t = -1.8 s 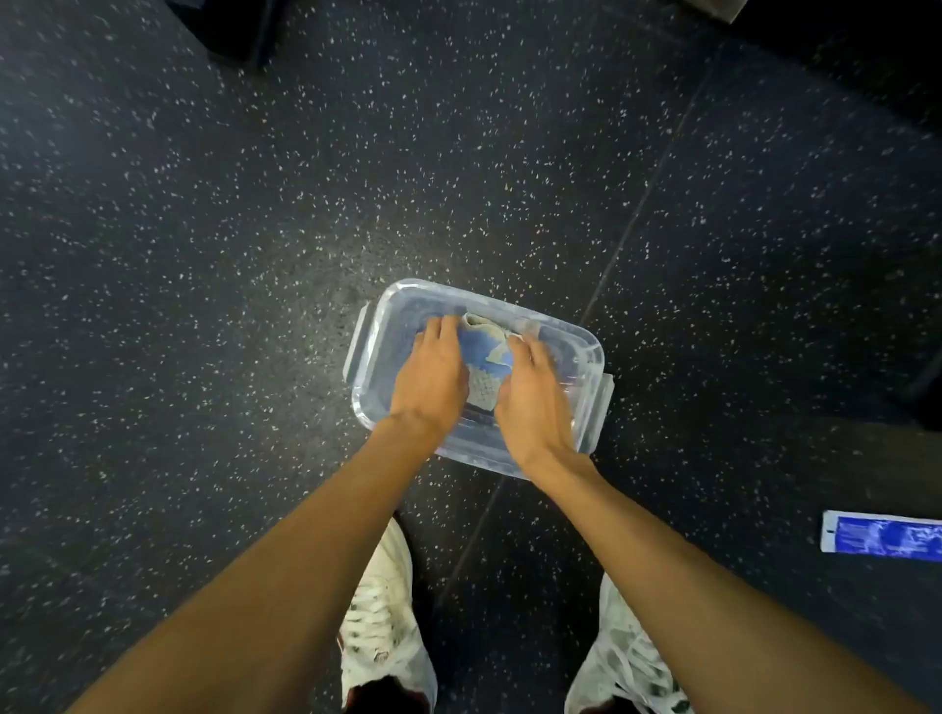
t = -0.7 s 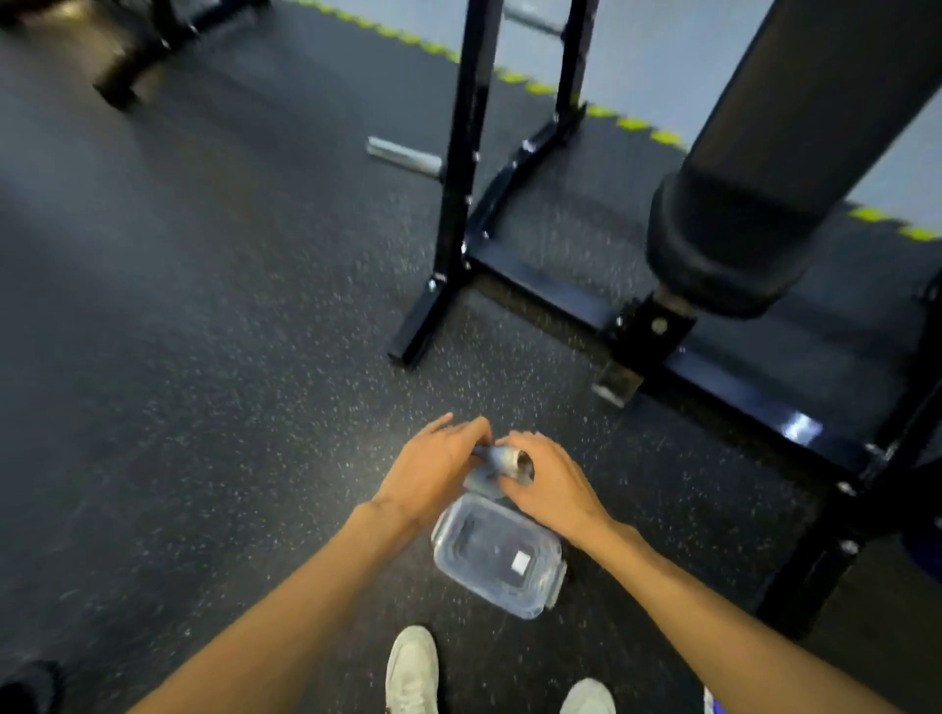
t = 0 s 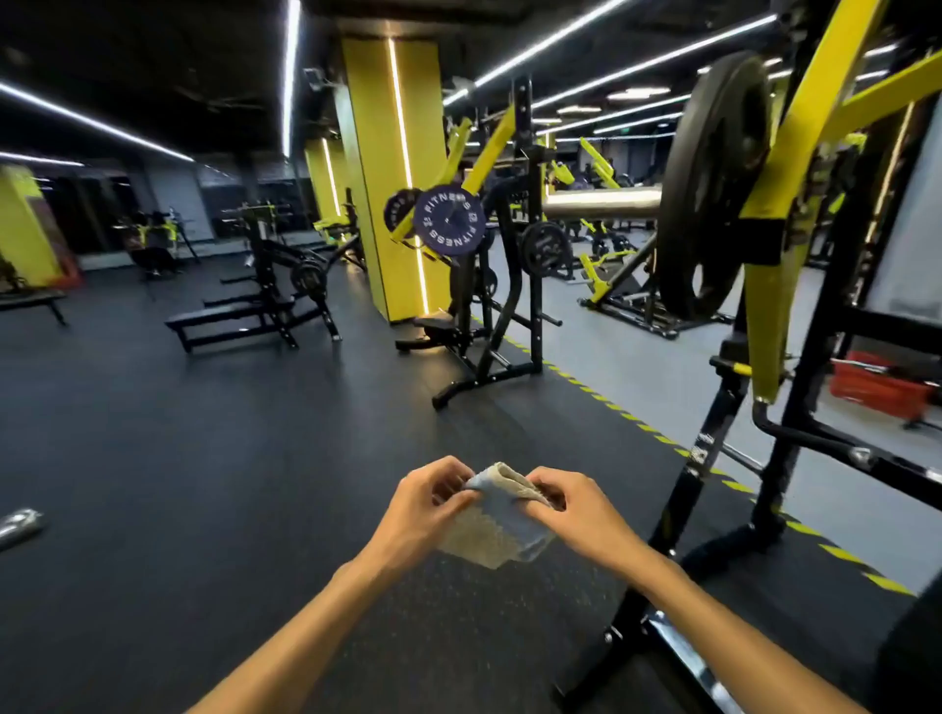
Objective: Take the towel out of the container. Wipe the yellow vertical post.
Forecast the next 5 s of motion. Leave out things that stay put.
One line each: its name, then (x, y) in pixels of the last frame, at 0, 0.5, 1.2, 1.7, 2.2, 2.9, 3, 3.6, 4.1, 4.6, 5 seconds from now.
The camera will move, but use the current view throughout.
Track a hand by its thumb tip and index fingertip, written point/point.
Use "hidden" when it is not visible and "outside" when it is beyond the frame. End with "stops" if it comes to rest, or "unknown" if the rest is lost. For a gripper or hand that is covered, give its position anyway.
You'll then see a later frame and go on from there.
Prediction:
blue and white towel: (497, 517) (176, 345) outside hidden hidden hidden hidden hidden hidden hidden hidden
left hand: (481, 494)/(477, 494) (144, 313)/(138, 314) outside unknown
right hand: (523, 508)/(524, 507) (222, 321)/(215, 318) outside unknown

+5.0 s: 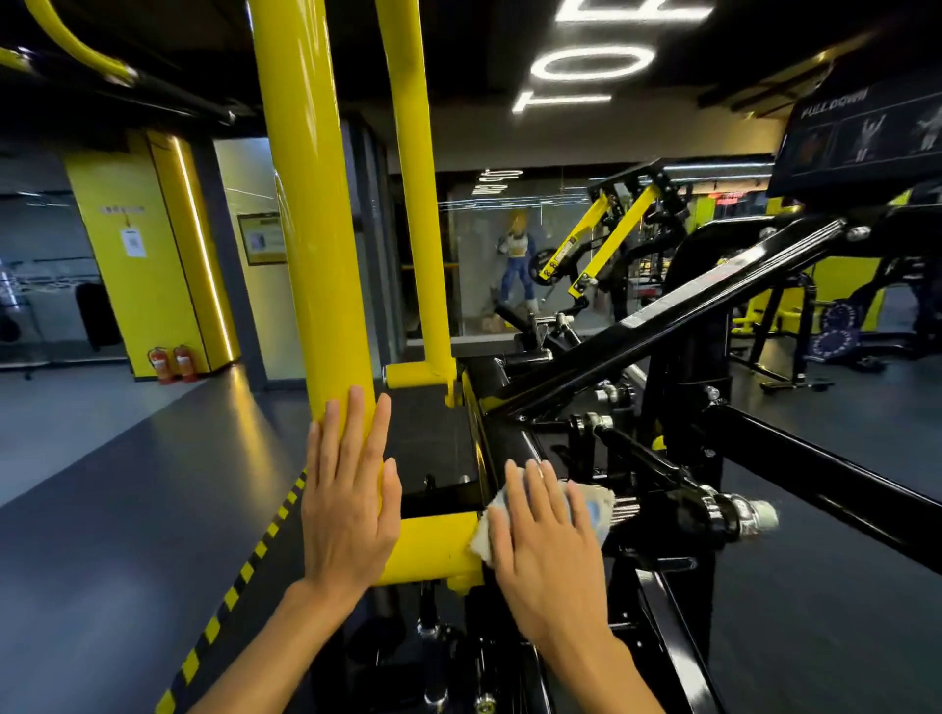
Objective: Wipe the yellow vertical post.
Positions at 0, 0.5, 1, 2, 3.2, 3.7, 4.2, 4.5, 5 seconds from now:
blue and white towel: (548, 523) (514, 451) (519, 489) (517, 512) (538, 522) (457, 534) (555, 509) (511, 459) (517, 477)
left hand: (386, 457)/(374, 397) (392, 408)/(380, 341) stops
right hand: (496, 512)/(511, 475) (471, 443)/(490, 414) (472, 488)/(492, 447) (461, 501)/(451, 477) (492, 513)/(494, 477) (384, 528)/(392, 503) (506, 496)/(515, 464) (471, 457)/(478, 423) (478, 467)/(495, 444)

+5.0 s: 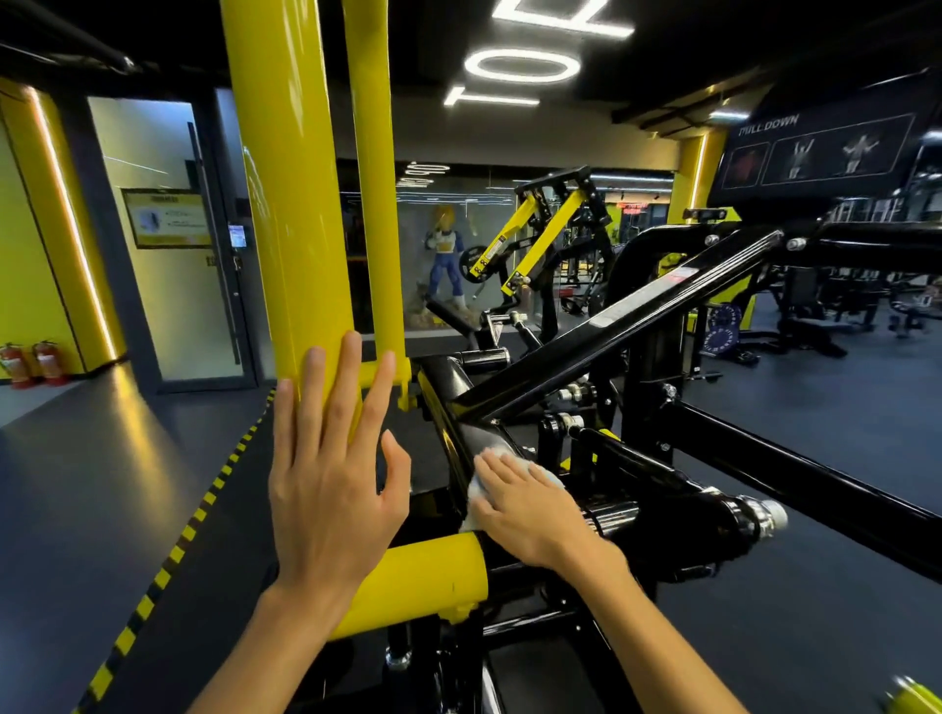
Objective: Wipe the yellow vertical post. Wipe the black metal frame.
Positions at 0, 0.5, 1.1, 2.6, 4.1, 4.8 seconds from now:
blue and white towel: (508, 489) (486, 460) (528, 524) (609, 455) (651, 483) (602, 427)
left hand: (383, 428)/(373, 350) (381, 428)/(371, 350) (380, 429)/(373, 353) (551, 481)/(530, 443) (546, 482)/(523, 441) (547, 484)/(516, 439)
right hand: (469, 481)/(477, 453) (442, 469)/(446, 425) (459, 523)/(440, 507) (604, 458)/(578, 430) (656, 472)/(613, 461) (570, 413)/(565, 416)

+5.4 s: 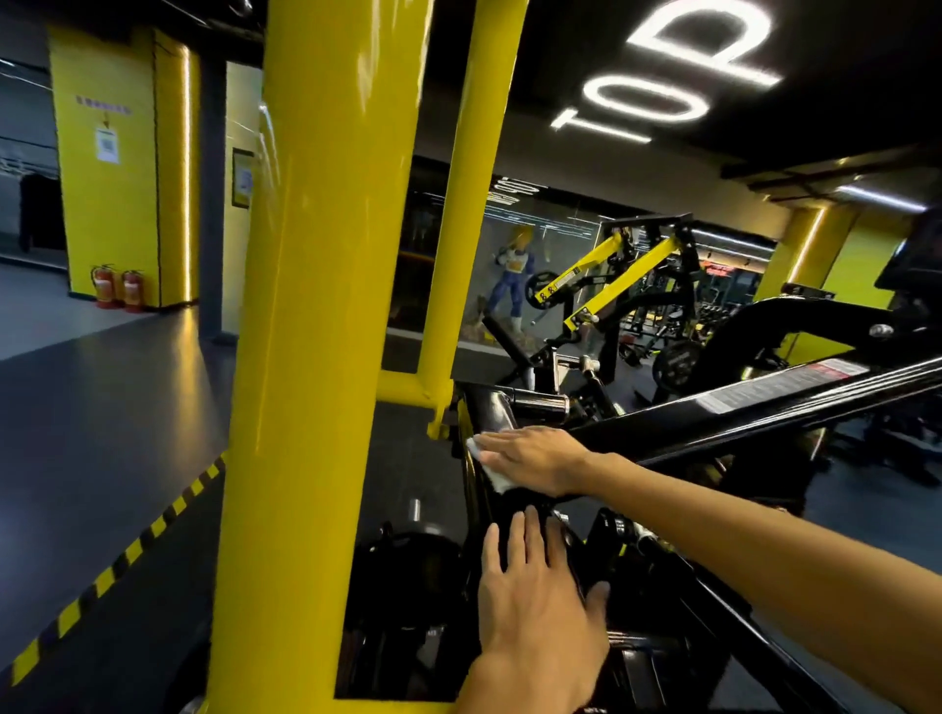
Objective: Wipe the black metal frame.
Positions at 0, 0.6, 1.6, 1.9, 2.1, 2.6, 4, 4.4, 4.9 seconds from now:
blue and white towel: (500, 458) (678, 414) (710, 407) (599, 454) (684, 421) (823, 377) (701, 429) (729, 619) outside
left hand: (601, 578)/(546, 505) (590, 524)/(537, 462) (567, 519)/(524, 458) (563, 514)/(523, 459) (564, 514)/(524, 459) (570, 512)/(526, 456) (633, 538)/(608, 468) (569, 600)/(536, 534) (582, 624)/(532, 563)
right hand: (479, 452)/(471, 438) (641, 406)/(632, 404) (691, 396)/(665, 392) (572, 453)/(553, 439) (662, 417)/(641, 408) (797, 364)/(763, 368) (712, 405)/(679, 430) (742, 585)/(703, 653) (844, 676)/outside

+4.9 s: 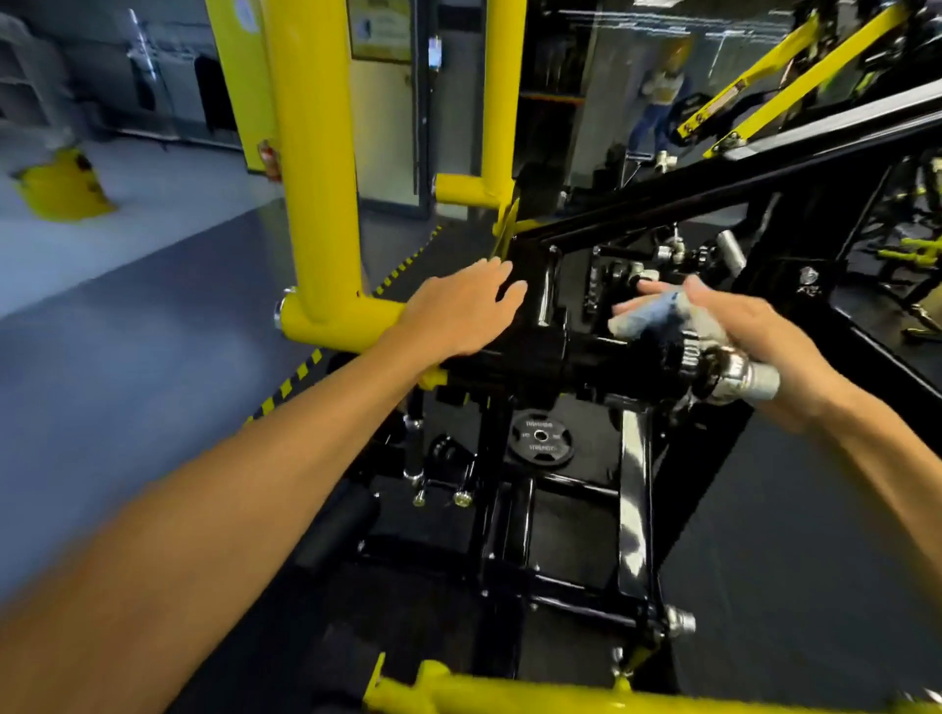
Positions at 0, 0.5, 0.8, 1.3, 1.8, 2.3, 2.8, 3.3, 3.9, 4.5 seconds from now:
blue and white towel: (658, 317) (647, 299) (696, 341) (643, 306) (768, 354) (845, 362) (830, 346) outside (856, 381) outside
left hand: (521, 281)/(506, 260) (521, 285)/(507, 259) (526, 285)/(511, 255) (523, 282)/(517, 251) (688, 265)/(671, 229) (715, 328)/(703, 277) (713, 323)/(701, 281) (720, 318)/(704, 281) (705, 323)/(696, 293) (718, 318)/(709, 288)
right hand: (678, 283)/(621, 324) (646, 282)/(617, 321) (709, 305)/(652, 335) (609, 287)/(601, 299) (770, 317)/(728, 318) (827, 360)/(835, 342) (805, 345)/(834, 313) outside (853, 389)/(866, 357) outside

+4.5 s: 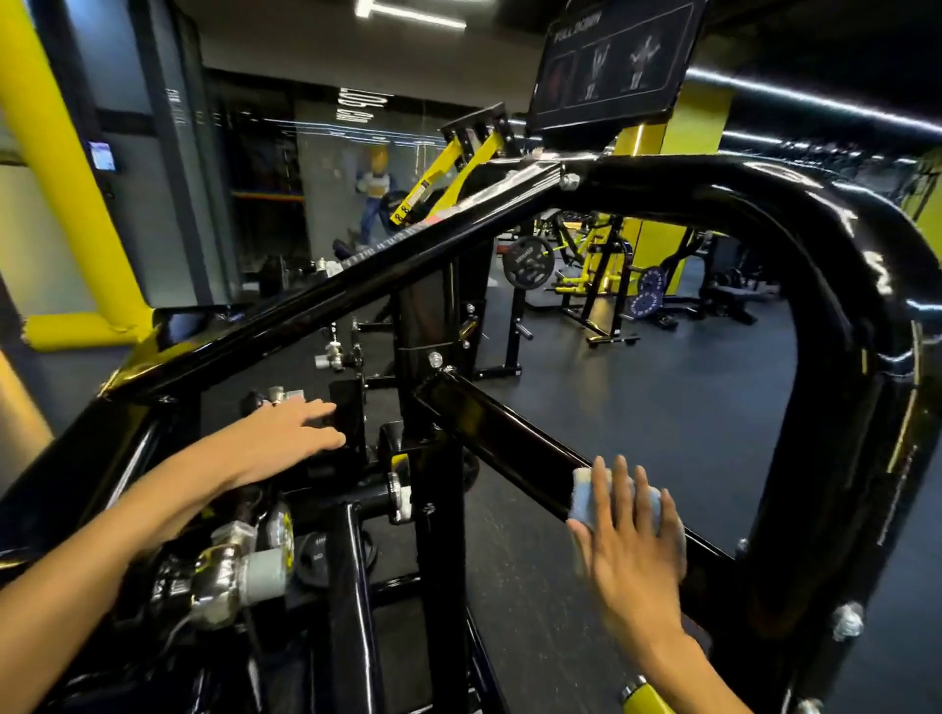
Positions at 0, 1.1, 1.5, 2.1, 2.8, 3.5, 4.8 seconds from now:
blue and white towel: (615, 511) (567, 486) (590, 488) (481, 411) (547, 458) (555, 478) (585, 502)
right hand: (578, 517)/(609, 469) (553, 506)/(569, 454) (555, 503)/(588, 452) (463, 408)/(487, 392) (516, 465)/(547, 429) (539, 504)/(549, 447) (601, 513)/(587, 462)

